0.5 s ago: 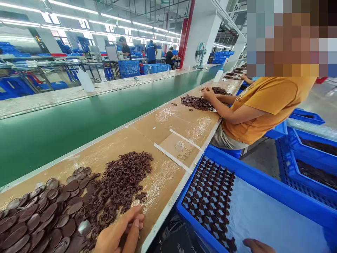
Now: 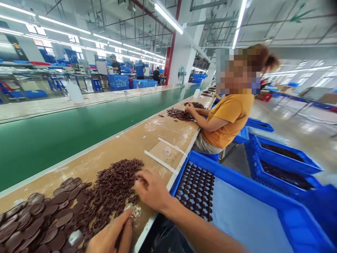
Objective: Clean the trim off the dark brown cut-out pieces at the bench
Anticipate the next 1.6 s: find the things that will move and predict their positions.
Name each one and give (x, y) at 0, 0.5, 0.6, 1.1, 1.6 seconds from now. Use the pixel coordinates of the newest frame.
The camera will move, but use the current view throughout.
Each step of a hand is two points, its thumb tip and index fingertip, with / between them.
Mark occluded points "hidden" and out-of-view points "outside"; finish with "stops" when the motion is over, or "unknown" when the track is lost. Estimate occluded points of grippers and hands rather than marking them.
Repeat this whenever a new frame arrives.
right hand: (140, 184)/(136, 179) (129, 181)/(128, 175) (130, 179)/(129, 175) (131, 175)/(131, 176) (135, 171)/(135, 173)

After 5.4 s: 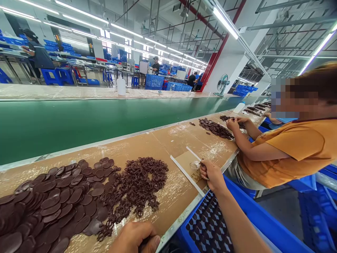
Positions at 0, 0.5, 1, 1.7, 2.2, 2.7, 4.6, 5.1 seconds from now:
dark brown oval piece: hidden (145, 243) (146, 243) (145, 242) (149, 231) (151, 228) (139, 212) (143, 221)
small dark brown openwork cut-out: (199, 166) (199, 165) (200, 164) (201, 162) (212, 168) (203, 207) (158, 235) (166, 223)
right hand: (200, 159)/(205, 166) (200, 160)/(205, 166) (201, 159)/(205, 166) (200, 159)/(204, 166) (211, 166)/(213, 171) (206, 206)/(208, 218) (159, 237)/(154, 228) (166, 220)/(161, 216)

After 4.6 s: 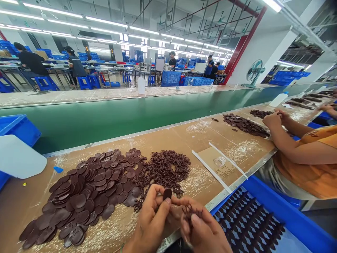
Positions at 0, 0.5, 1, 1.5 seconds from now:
dark brown oval piece: (167, 194) (171, 202) (169, 201) (168, 200)
small dark brown openwork cut-out: (188, 214) (194, 206) (176, 206) (172, 205)
left hand: (170, 197)/(166, 198) (174, 202)/(172, 209) unknown
right hand: (190, 214)/(183, 208) (195, 202)/(188, 201) (174, 206)/(171, 203) (172, 206)/(169, 202)

